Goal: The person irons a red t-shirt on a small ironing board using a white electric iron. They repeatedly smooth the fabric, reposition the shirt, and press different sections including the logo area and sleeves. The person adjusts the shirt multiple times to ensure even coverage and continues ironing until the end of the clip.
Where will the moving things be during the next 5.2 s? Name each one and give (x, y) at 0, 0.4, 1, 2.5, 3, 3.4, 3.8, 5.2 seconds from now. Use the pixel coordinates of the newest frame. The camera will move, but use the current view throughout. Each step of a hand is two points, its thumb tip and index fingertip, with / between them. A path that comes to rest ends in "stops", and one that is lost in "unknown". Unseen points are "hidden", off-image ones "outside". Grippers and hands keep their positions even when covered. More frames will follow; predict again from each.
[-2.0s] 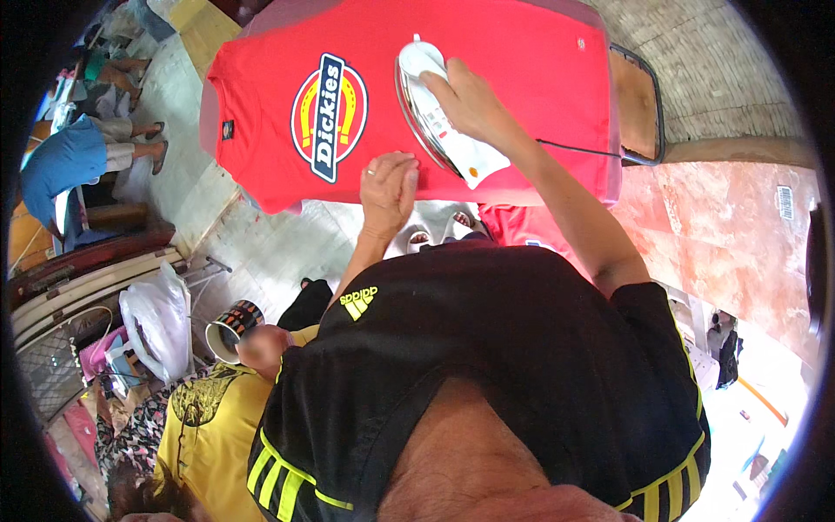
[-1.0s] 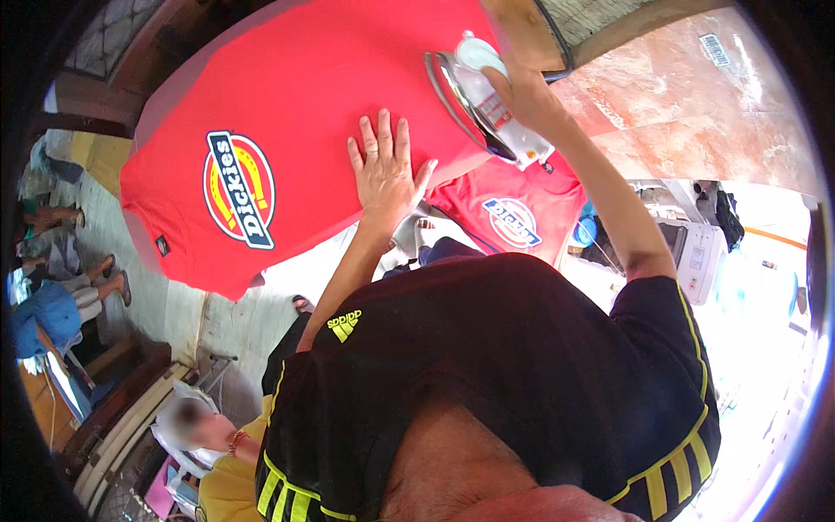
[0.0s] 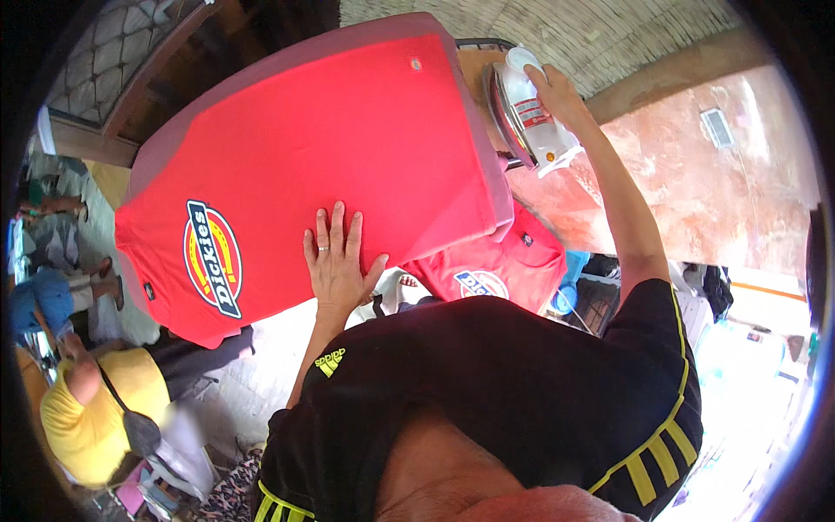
white electric iron: (530, 114) (515, 104) (517, 106) (517, 106) (517, 106) (517, 106) (517, 106) (525, 110)
red sleeveless Dickies t-shirt: (307, 196) (307, 196) (309, 194) (313, 207) (307, 228) (318, 249) (308, 231) (308, 231)
left hand: (383, 257)/(358, 215) (389, 257)/(362, 216) (310, 209)/(303, 193) (195, 327)/(202, 313) (190, 347)/(185, 333) (210, 364)/(206, 359) (143, 256)/(127, 258) (268, 143)/(246, 112)
right hand: (525, 68)/(536, 80) (522, 63)/(536, 62) (431, 81)/(430, 57) (477, 234)/(477, 223) (510, 240)/(497, 228) (519, 260)/(515, 248) (334, 159)/(327, 141) (531, 86)/(533, 90)

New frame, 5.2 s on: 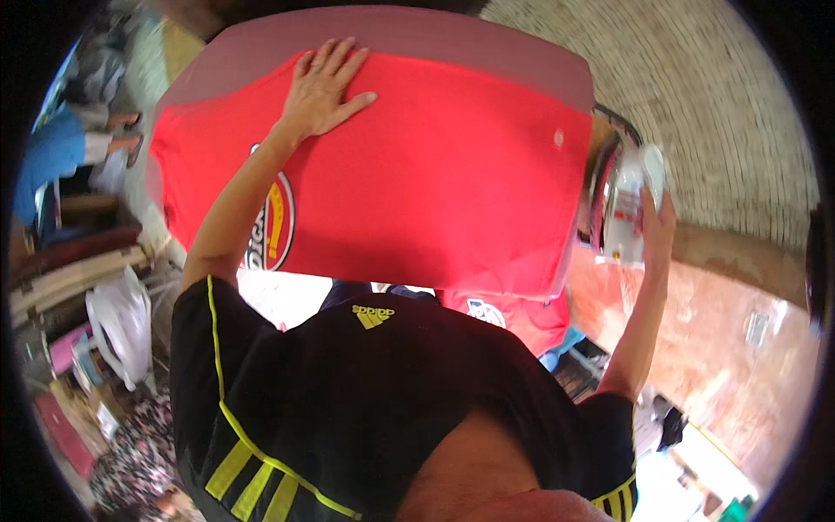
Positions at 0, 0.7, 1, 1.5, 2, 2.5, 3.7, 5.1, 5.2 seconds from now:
white electric iron: (626, 206) (393, 67) (302, 69) (214, 95) (194, 109) (180, 115) (220, 116) (216, 128) (229, 116)
red sleeveless Dickies t-shirt: (378, 209) (360, 193) (349, 196) (324, 174) (310, 171) (297, 166) (316, 176) (302, 185) (303, 181)
left hand: (373, 94)/(366, 49) (194, 100)/(164, 104) (179, 103)/(179, 109) (174, 118)/(173, 123) (170, 136)/(168, 140) (171, 139)/(171, 143) (170, 137)/(170, 141) (168, 153)/(159, 154) (173, 131)/(165, 133)
right hand: (644, 190)/(642, 192) (394, 47)/(421, 42) (300, 55)/(318, 35) (191, 89)/(207, 65) (170, 105)/(188, 79) (159, 111)/(177, 87) (219, 102)/(225, 84) (210, 120)/(222, 96) (224, 109)/(238, 86)

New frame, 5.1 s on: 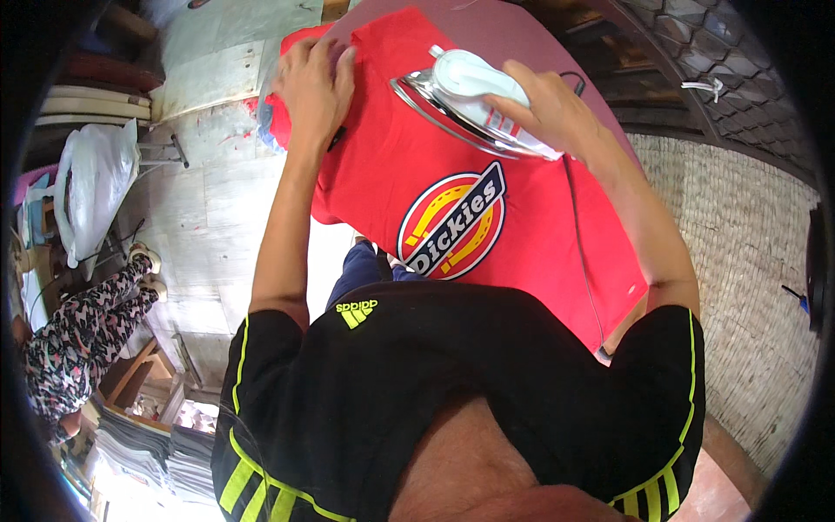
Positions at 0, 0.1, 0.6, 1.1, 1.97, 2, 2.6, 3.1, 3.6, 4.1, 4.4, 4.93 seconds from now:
white electric iron: (472, 107) (495, 112) (437, 45) (514, 91) (577, 154) (571, 144) (581, 154) (617, 189) (647, 257) (627, 371) (604, 312) (541, 325)
red sleeveless Dickies t-shirt: (496, 222) (497, 219) (496, 219) (496, 242) stops
left hand: (355, 54)/(335, 40) (376, 34)/(357, 24) (368, 35)/(352, 35) (427, 49)/(413, 21) (446, 56)/(417, 9) (445, 56)/(416, 8) (444, 55)/(413, 8) (447, 59)/(416, 10) (436, 45)/outside (513, 341)/(541, 321) (494, 343)/(510, 338) (450, 240)/(455, 205)
right hand: (486, 101)/(503, 86) (507, 109)/(524, 97) (434, 14)/(463, 18) (511, 72)/(530, 67) (567, 140)/(580, 137) (566, 131)/(578, 130) (570, 138)/(581, 137) (608, 194)/(615, 195) (638, 217)/(644, 217) (626, 346)/(631, 337) (596, 278)/(604, 267) (537, 301)/(546, 294)

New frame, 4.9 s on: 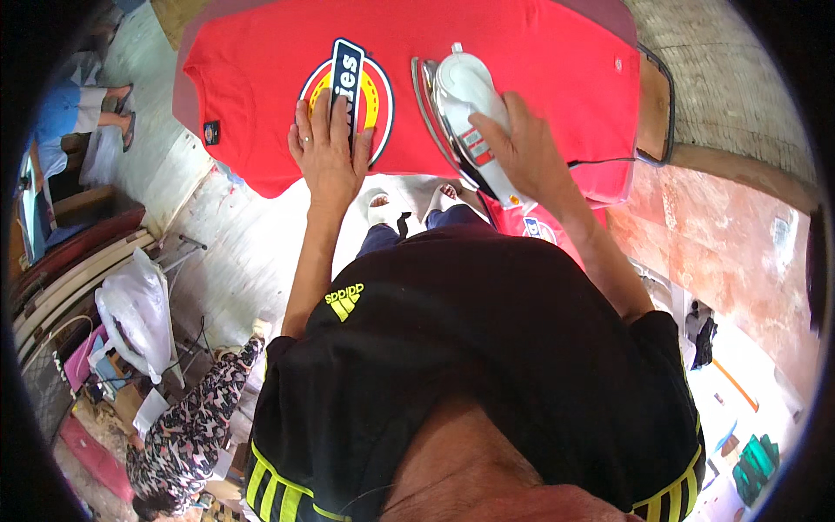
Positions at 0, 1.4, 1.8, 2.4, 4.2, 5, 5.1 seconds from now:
white electric iron: (467, 128) (666, 116) stops
red sleeveless Dickies t-shirt: (411, 104) (411, 104) (411, 104) (421, 98) (629, 2) (445, 141) (434, 135)
left hand: (366, 129)/(343, 99) (453, 189)/(457, 175) (406, 188)/(399, 183) (407, 171)/(412, 164) unknown
right hand: (474, 117)/(493, 109) (680, 97)/(674, 107) (668, 86)/(688, 83) (600, 54)/(598, 44) unknown

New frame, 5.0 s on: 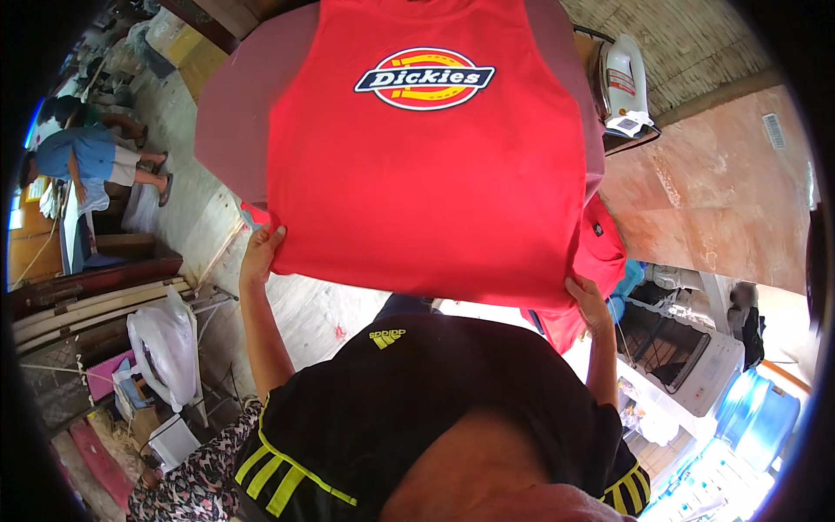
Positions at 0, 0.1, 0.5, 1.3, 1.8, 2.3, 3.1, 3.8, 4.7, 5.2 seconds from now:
white electric iron: (622, 86) (622, 86) (622, 86) (622, 86) (622, 86) (622, 86) (622, 86) (636, 99) (293, 140) (296, 148)
red sleeveless Dickies t-shirt: (428, 170) (428, 174) (436, 138) (435, 147) (434, 148) (430, 142) (438, 122) (423, 121) stops
left hand: (282, 226)/(287, 218) (284, 220)/(283, 213) (282, 119)/(272, 122) (343, 4)/outside (262, 121)/(254, 126) (280, 161)/(272, 167) (477, 152)/(477, 127) (477, 150)/(474, 122) (275, 179)/(259, 168) (275, 190)/(260, 178)
right hand: (564, 279)/(557, 275) (571, 271)/(572, 262) (580, 116)/(587, 116) (509, 0)/outside (584, 86)/(595, 76) (595, 144)/(603, 135) (579, 115)/(588, 116) (648, 83)/(645, 87) (280, 130)/(302, 115) (287, 135)/(310, 123)

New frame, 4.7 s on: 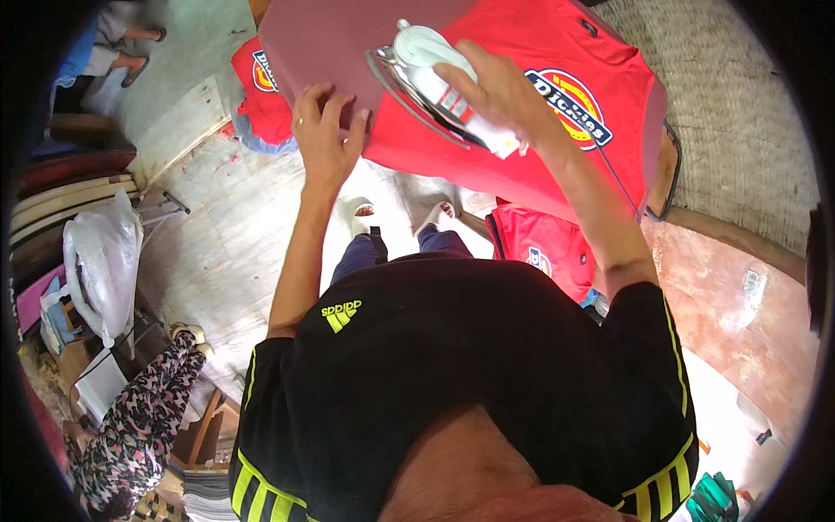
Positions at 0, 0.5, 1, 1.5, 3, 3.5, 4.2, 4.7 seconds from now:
white electric iron: (446, 94) (446, 105) (475, 137) (458, 124) (488, 22) (488, 9) (491, 23) (470, 107)
red sleeveless Dickies t-shirt: (535, 137) (535, 137) (535, 137) (535, 137) (523, 168) (527, 170) (523, 172) (506, 150)
left hand: (367, 113)/(350, 89) (356, 125)/(343, 102) (364, 64)/(366, 56) (413, 68)/(408, 53) outside outside stops
right hand: (442, 75)/(461, 71) (450, 87)/(461, 83) (481, 127)/(489, 121) (472, 132)/(479, 140) (500, 22)/(512, 26) (503, 15)/(508, 7) (507, 19)/(514, 26) (486, 112)/(482, 130)

